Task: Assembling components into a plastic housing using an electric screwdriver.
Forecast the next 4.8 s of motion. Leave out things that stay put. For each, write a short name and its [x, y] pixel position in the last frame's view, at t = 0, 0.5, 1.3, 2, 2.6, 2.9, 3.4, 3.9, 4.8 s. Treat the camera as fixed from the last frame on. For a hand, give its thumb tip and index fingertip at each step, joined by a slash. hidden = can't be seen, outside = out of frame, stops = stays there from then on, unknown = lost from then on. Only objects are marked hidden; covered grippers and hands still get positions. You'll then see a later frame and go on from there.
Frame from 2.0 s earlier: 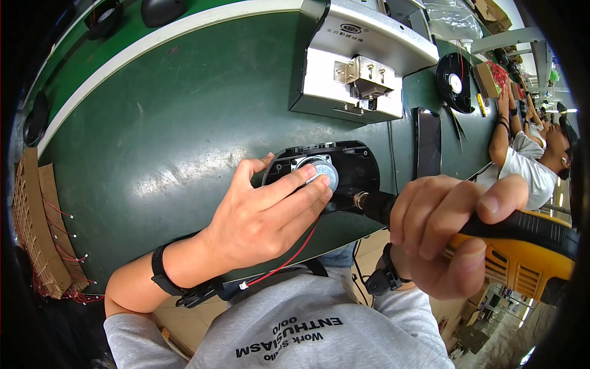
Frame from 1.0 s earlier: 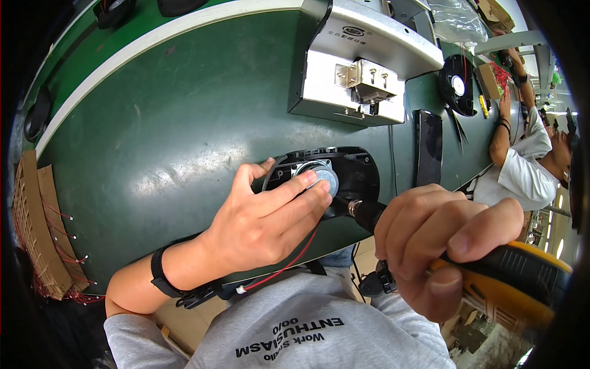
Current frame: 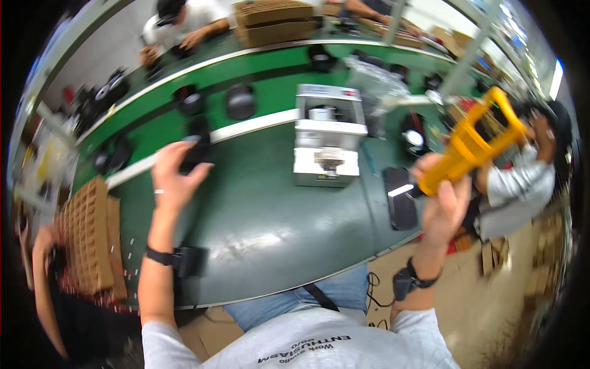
yellow electric screwdriver: [466, 148] [416, 115] stops
black plastic housing with speaker: [195, 148] [167, 128] [180, 132] stops
black plastic housing with speaker: [414, 136] [411, 137] [377, 224] [314, 231] [307, 225] stops
left hand: [205, 165]/[193, 144] [175, 142]/[157, 128] [341, 283]/[339, 245] [320, 259]/[312, 207] [306, 246]/[305, 204] [308, 249]/[305, 203] [306, 247]/[304, 203] [306, 246]/[304, 203] [308, 246]/[311, 213]
right hand: [440, 177]/[446, 138] [401, 157]/[415, 151] [362, 253]/[376, 256] [332, 235]/[320, 226] [310, 232]/[321, 216] stops

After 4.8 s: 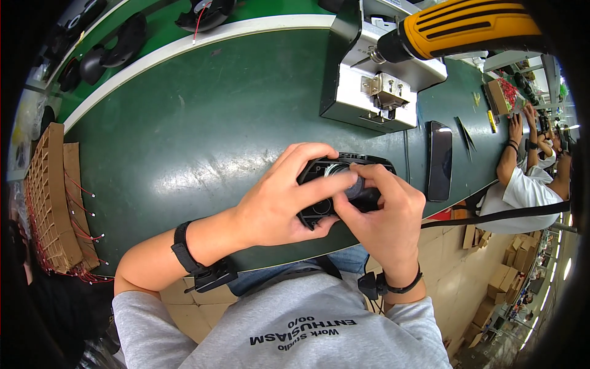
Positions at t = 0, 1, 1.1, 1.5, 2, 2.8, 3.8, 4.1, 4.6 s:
yellow electric screwdriver: [466, 28] [523, 107] [526, 101] [517, 90] [502, 213] [482, 199] [527, 100] [518, 111] [494, 232]
black plastic housing with speaker: [343, 187] [340, 183] [344, 185] [343, 183] [345, 180] [344, 178] [339, 175] stops
left hand: [327, 210]/[347, 170] [321, 209]/[337, 194] [325, 210]/[342, 196] [328, 209]/[340, 197] [334, 214]/[345, 199] [329, 224]/[342, 198] [324, 203]/[340, 187] [318, 207]/[340, 187] [319, 212]/[338, 190]
right hand: [339, 190]/[357, 170] [535, 84]/[514, 47] [538, 69]/[519, 42] [500, 42]/[493, 39] [492, 233]/[505, 147] [417, 175]/[439, 133] [517, 53]/[510, 44] [527, 81]/[509, 39] [471, 235]/[494, 178]

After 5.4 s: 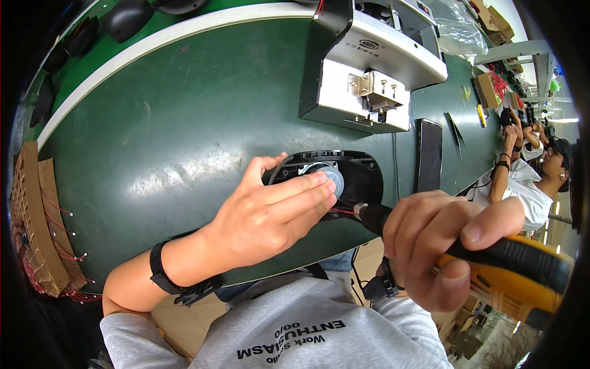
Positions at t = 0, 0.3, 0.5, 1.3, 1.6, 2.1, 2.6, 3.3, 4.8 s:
yellow electric screwdriver: [479, 260] [478, 248] [494, 247] [478, 172] [469, 170] [453, 175] [467, 175] [469, 171] [512, 102]
black plastic housing with speaker: [325, 183] [328, 181] [329, 182] [91, 53] [91, 50] [80, 48] stops
left hand: [309, 223]/[330, 198] [310, 223]/[330, 200] [310, 215]/[326, 198] [108, 78]/[96, 57] [100, 81]/[87, 51] outside [351, 15]/outside outside [254, 183]/[280, 134]
right hand: [452, 280]/[479, 226] [445, 267]/[475, 218] [448, 249]/[468, 207] [445, 173]/[462, 125] [431, 164]/[449, 130] [400, 167]/[421, 136] [415, 159]/[439, 134] [428, 159]/[448, 136] [456, 119]/[465, 93]

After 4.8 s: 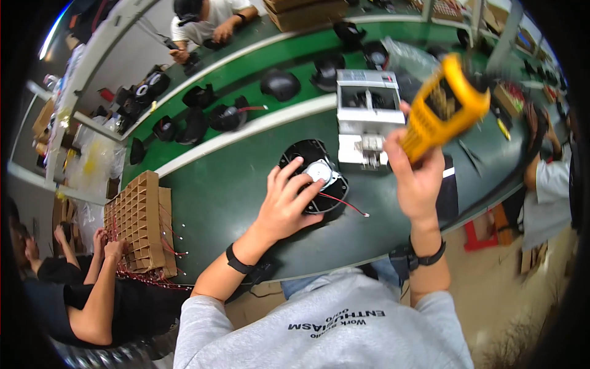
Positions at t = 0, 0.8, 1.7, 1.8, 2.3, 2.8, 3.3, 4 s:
yellow electric screwdriver: [435, 115] [407, 113] [407, 113] [407, 113] [407, 113] [407, 113] [424, 134] [431, 112]
black plastic housing with speaker: [313, 177] [341, 220] [348, 220] [348, 221] [349, 220] [349, 221] [354, 218] [354, 217]
left hand: [314, 211]/[321, 180] [336, 243]/[335, 199] [345, 251]/[341, 196] [345, 250]/[342, 197] [344, 250]/[343, 198] [343, 249]/[346, 223] [346, 250]/[351, 226] [343, 238]/[351, 225]
right hand: [386, 148]/[396, 131] [357, 219]/[360, 213] [346, 228]/[357, 210] [346, 228]/[357, 210] [346, 228]/[357, 211] [368, 211]/[371, 198] [422, 117]/[389, 98] [391, 96]/[383, 91]

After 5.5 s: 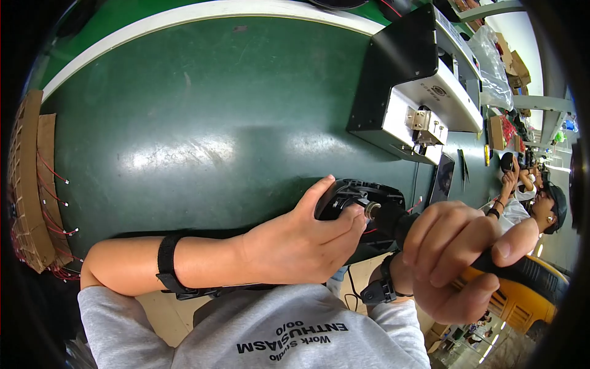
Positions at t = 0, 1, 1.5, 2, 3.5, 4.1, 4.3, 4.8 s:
yellow electric screwdriver: [484, 268] [545, 219] [539, 238] [503, 273] [498, 257] [550, 279] [545, 223] [561, 167]
black plastic housing with speaker: [360, 210] [363, 209] [364, 205] [358, 200] [359, 194] [346, 203] [193, 3] outside
left hand: [333, 246]/[349, 224] [334, 229]/[348, 217] [337, 222]/[351, 210] [335, 224]/[349, 213] [335, 223]/[355, 209] [279, 195]/[303, 164] [205, 70]/[196, 22] [139, 23]/outside
right hand: [490, 296]/[507, 245] [563, 212]/[570, 169] [562, 242]/[569, 199] [497, 291]/[513, 249] [465, 296]/[481, 264] [537, 262]/[553, 193] [521, 232]/[522, 174] [448, 166]/[463, 162]

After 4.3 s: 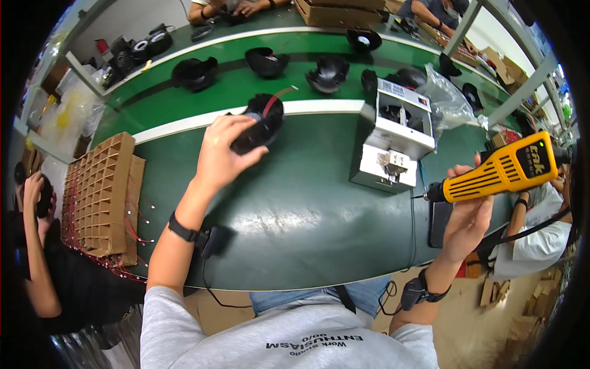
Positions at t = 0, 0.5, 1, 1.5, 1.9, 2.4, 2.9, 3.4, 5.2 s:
yellow electric screwdriver: [493, 173] [476, 124] stops
black plastic housing with speaker: [258, 123] [212, 92] [234, 90] stops
black tweezers: [461, 186] [461, 186] [465, 182] [427, 182] [410, 180] [404, 166] [401, 165] [401, 167] [473, 154]
left hand: [260, 150]/[253, 122] [209, 113]/[205, 93] [321, 142]/[318, 107] [376, 192]/[370, 118] [375, 189]/[372, 119] [375, 186]/[373, 119] [375, 181]/[371, 119] [373, 178]/[371, 116] [377, 179]/[363, 115]
right hand: [489, 199]/[481, 159] [456, 197]/[470, 188] [461, 190]/[466, 188] [415, 186]/[428, 179] [403, 184]/[414, 181] [408, 170]/[411, 159] [412, 161]/[411, 152] [407, 152]/[407, 146] [463, 149]/[456, 154]

